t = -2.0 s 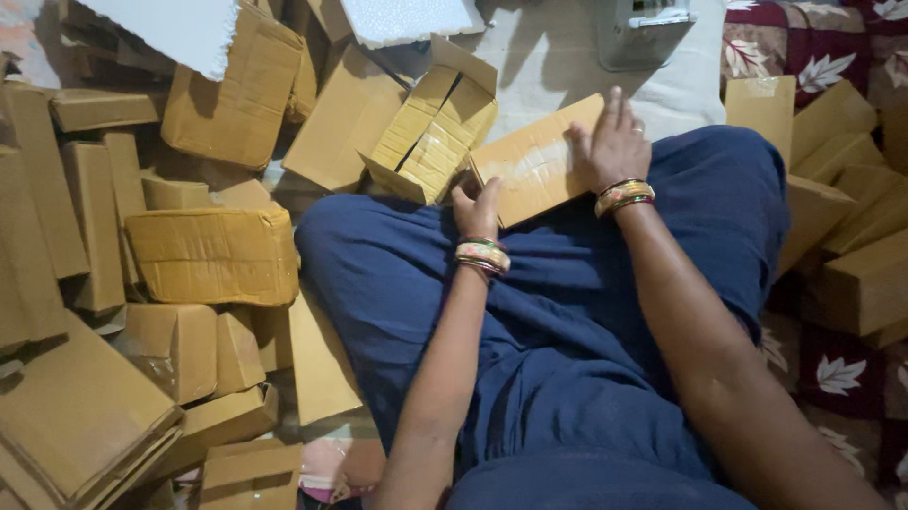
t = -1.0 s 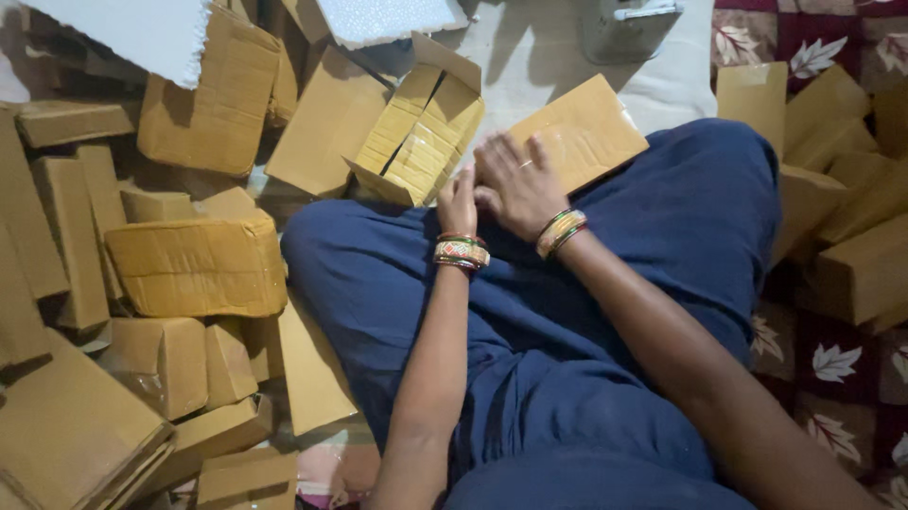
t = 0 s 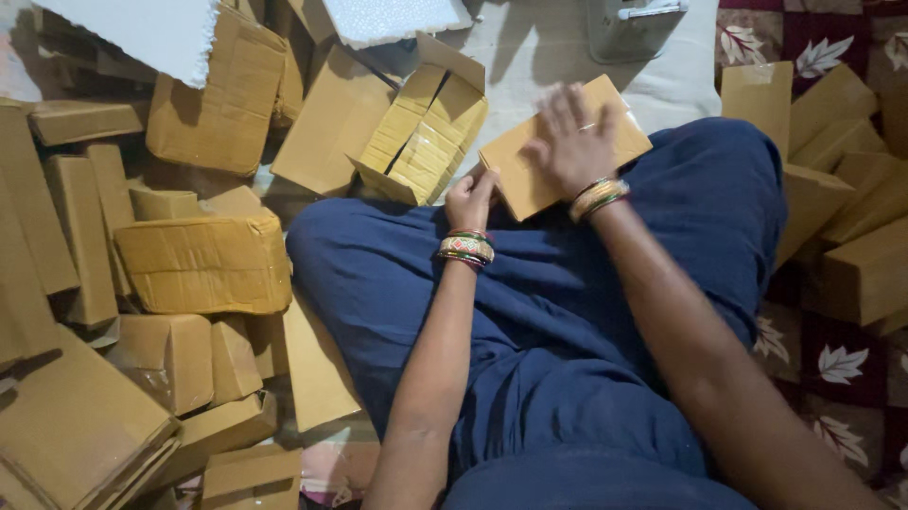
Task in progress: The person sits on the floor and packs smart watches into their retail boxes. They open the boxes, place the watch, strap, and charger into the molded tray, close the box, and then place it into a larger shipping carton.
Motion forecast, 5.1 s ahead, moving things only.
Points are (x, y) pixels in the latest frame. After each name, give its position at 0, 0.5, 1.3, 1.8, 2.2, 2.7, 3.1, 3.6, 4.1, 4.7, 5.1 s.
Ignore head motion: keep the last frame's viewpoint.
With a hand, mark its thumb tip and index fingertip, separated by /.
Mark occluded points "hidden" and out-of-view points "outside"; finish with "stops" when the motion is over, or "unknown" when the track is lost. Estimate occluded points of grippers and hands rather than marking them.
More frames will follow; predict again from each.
black smart watch box lid: hidden hidden hidden hidden hidden (564, 77) (544, 117) (537, 120) (540, 119) (584, 84) (595, 79)
white molded tray: hidden hidden hidden hidden hidden hidden hidden hidden hidden (539, 131) (523, 92)
long orange watch strap: hidden hidden hidden hidden hidden hidden hidden hidden hidden (521, 127) (524, 90)
smart watch body: hidden hidden hidden hidden hidden hidden hidden hidden hidden (568, 167) (544, 168)
left hand: (493, 169)/(493, 181) (503, 168)/(491, 158) (513, 166)/(513, 164) (504, 158)/(513, 173) (503, 167)/(517, 190) (492, 146)/(512, 161) (514, 149)/(522, 152) (522, 157)/(525, 153) (523, 156)/(529, 155) (512, 160)/(509, 167) (510, 152)/(493, 127)
right hand: (526, 141)/(540, 95) (623, 102)/(632, 89) outside outside unknown

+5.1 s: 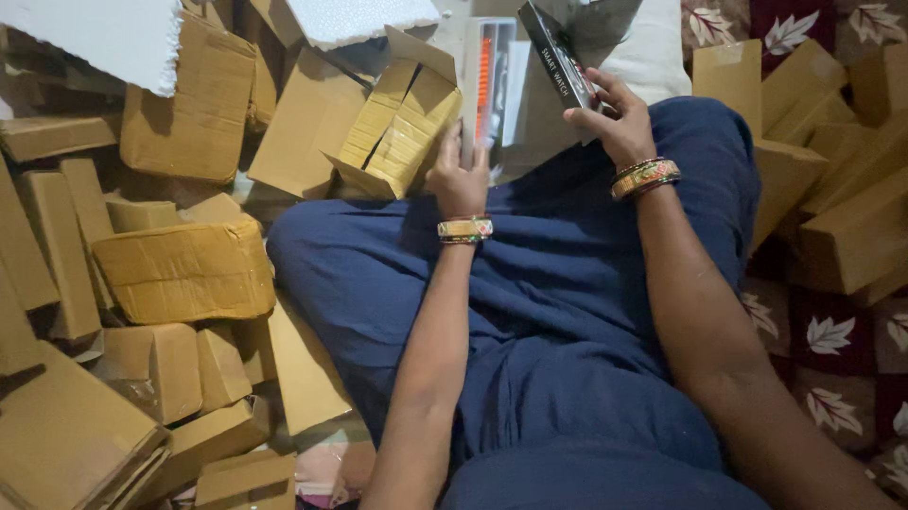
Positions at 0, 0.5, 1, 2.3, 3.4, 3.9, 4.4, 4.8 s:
black smart watch box lid: (559, 68) (560, 106) (544, 72) (502, 90) stops
white molded tray: (488, 85) (486, 89) (369, 95) (387, 113) (395, 117) (407, 116) (404, 118) (391, 116)
long orange watch strap: (484, 82) (502, 107) (502, 107) (471, 79) (348, 119) (359, 118) (364, 121) (345, 122)
short orange watch strap: hidden (532, 131) (532, 131) (532, 131) (534, 146) (482, 56) (360, 103) (365, 111)
smart watch body: (517, 160) (484, 164) (448, 167) stops
left hand: (480, 145)/(462, 122) (476, 136)/(476, 109) (370, 139)/(358, 129) (376, 141)/(371, 128) (360, 138)/(369, 123) (374, 136)/(379, 120) (387, 133)/(390, 118) (361, 136)/(366, 124)
right hand: (572, 117)/(590, 72) (557, 151)/(589, 86) (547, 141)/(568, 63) (497, 79)/(499, 76) (550, 143)/(543, 117) (501, 70)/(508, 64) (376, 116)/(373, 105) (471, 88)/(458, 77)

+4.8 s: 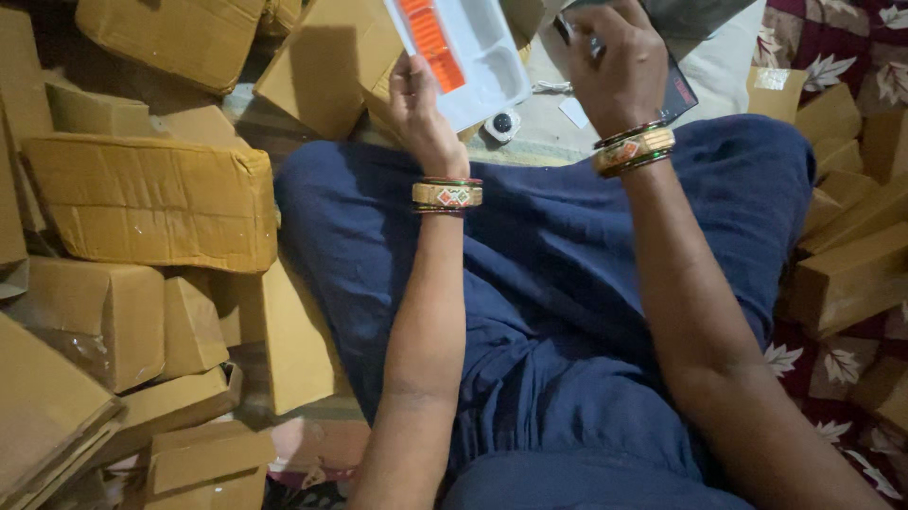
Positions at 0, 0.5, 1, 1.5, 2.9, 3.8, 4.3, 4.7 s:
white molded tray: (458, 50) (464, 52) (477, 56) (481, 61) (460, 49) (464, 50) (464, 49) (507, 61)
long orange watch strap: (428, 45) (436, 47) (451, 51) (455, 54) (431, 42) (436, 41) (436, 41) (484, 52)
short orange watch strap: (430, 34) (438, 39) (451, 40) (455, 43) (434, 33) (439, 32) (440, 32) (486, 46)
white charging cable: (550, 88) (552, 92) (576, 13) (496, 39) (479, 24) (484, 23) (486, 26) (530, 35)
smart watch body: (502, 125) (502, 125) (502, 125) (502, 125) (627, 45) (641, 86) (610, 124) (588, 87)
left hand: (416, 66)/(421, 51) (423, 67)/(427, 53) (436, 69)/(439, 52) (437, 70)/(441, 52) (420, 66)/(424, 50) (423, 64)/(431, 49) (424, 64)/(430, 49) (483, 81)/(476, 67)
right hand: (576, 45)/(567, 26) (573, 98)/(576, 84) (584, 14)/(590, 23) (514, 6)/(528, 22) (727, 39)/(631, 19) (740, 48)/(638, 9) (601, 92)/(594, 92) (605, 62)/(616, 58)

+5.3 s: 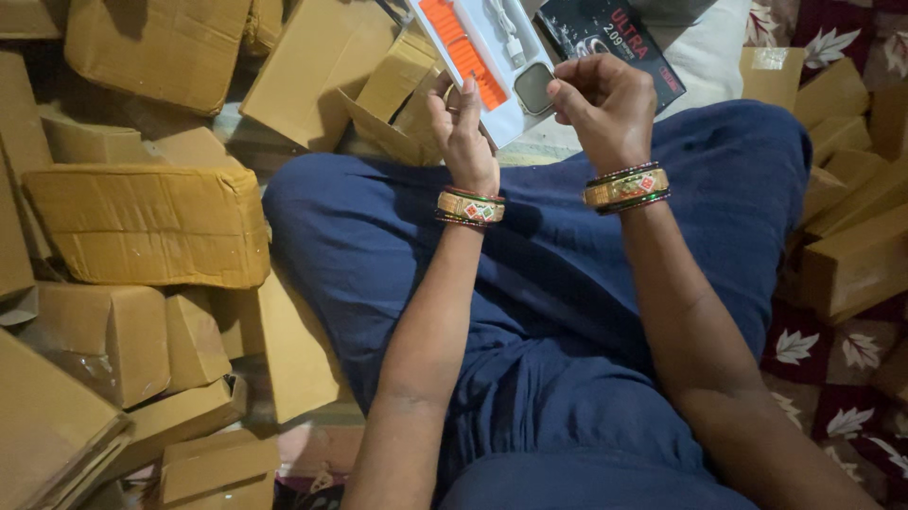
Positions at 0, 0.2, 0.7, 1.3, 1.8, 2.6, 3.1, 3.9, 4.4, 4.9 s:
black smart watch box lid: (610, 47) (610, 47) (610, 47) (610, 47) (610, 47) (527, 56) (477, 80) (504, 95) (698, 33) (695, 38)
white molded tray: (481, 61) (479, 60) (444, 51) (493, 60) (511, 66) (496, 74) hidden hidden hidden hidden
long orange watch strap: (460, 55) (459, 54) (417, 49) (467, 51) (484, 55) (479, 54) hidden hidden hidden hidden
short orange watch strap: (463, 50) (462, 48) (421, 47) (469, 45) (486, 47) hidden hidden hidden hidden hidden
white charging cable: (506, 31) (508, 29) (463, 23) (514, 30) (539, 23) hidden hidden hidden hidden hidden
smart watch body: (535, 89) (534, 89) (499, 75) (536, 98) (550, 115) hidden hidden hidden hidden hidden
white paper leaflet: hidden hidden (555, 103) (597, 14) (515, 45) hidden hidden hidden hidden hidden
brown cardboard box with tuck flap: (315, 76) (315, 76) (315, 76) (315, 76) (315, 76) (315, 76) (315, 76) (315, 76) (315, 76) (363, 32)
left hand: (464, 86)/(458, 70) (461, 85)/(455, 68) (422, 81)/(417, 70) (466, 81)/(459, 63) (480, 84)/(478, 68) (479, 83)/(480, 64) (385, 72)/(414, 36) (441, 59)/(422, 25) (520, 92)/(515, 61) (350, 47)/outside
right hand: (553, 82)/(562, 72) (553, 79)/(566, 74) (555, 131)/(558, 82) (601, 53)/(610, 30) (600, 92)/(597, 41) (523, 126)/(569, 46) (512, 177)/(521, 75) (572, 118)/(591, 61) (738, 48)/(721, 36) (749, 49)/(731, 33)

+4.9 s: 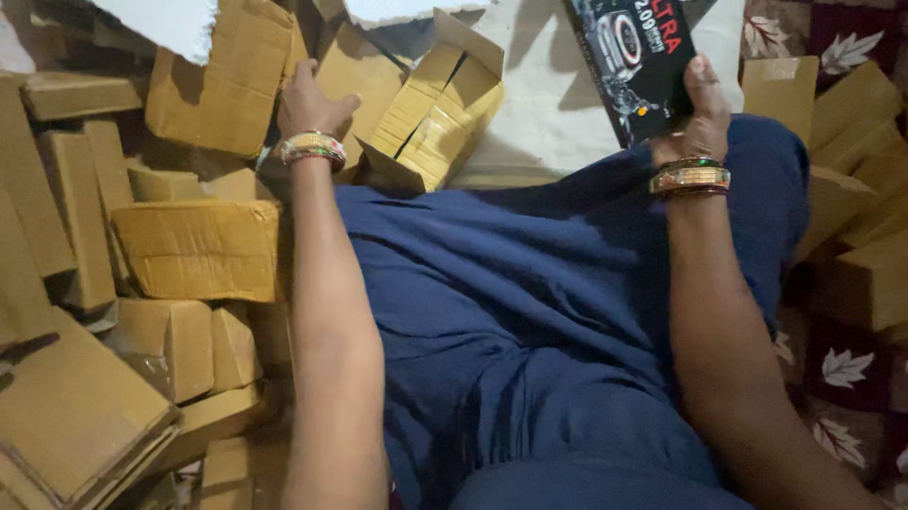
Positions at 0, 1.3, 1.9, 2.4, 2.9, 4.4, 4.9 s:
black smart watch box lid: (636, 57) (713, 49) (802, 66) (732, 84) (633, 107) (554, 129) (559, 128)
brown cardboard box with tuck flap: (355, 85) (566, 106) (560, 139) (526, 143) (552, 159) (550, 160) (545, 147)
left hand: (350, 98)/(308, 65) (533, 73)/(488, 74) (519, 131)/(495, 104) (474, 106)/(462, 101) (511, 118)/(518, 119) (536, 145)/(543, 110) (496, 129)/(529, 96)
right hand: (700, 59)/(686, 46) (788, 57)/(752, 26) (872, 35)/(832, 22) (799, 92)/(837, 55) (675, 131)/(661, 76) (594, 137)/(564, 86) (648, 106)/(657, 57)

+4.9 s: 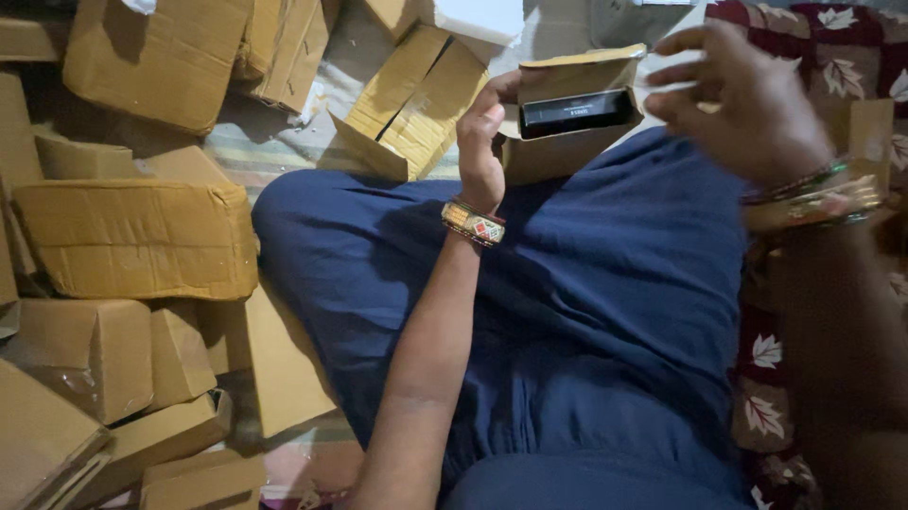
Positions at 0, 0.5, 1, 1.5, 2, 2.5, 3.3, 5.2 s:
left hand: (497, 111)/(531, 77) (550, 126)/(535, 79) (539, 111)/(530, 59) (525, 116)/(533, 93) (535, 141)/(538, 112) (548, 123)/(544, 95) (520, 137)/(540, 116) (578, 156)/(566, 141)
right hand: (657, 95)/(668, 45) (589, 87)/(627, 39) (592, 50)/(604, 38) (618, 89)/(611, 73) (604, 114)/(607, 92) (607, 110)/(609, 90) (584, 122)/(587, 98) unknown

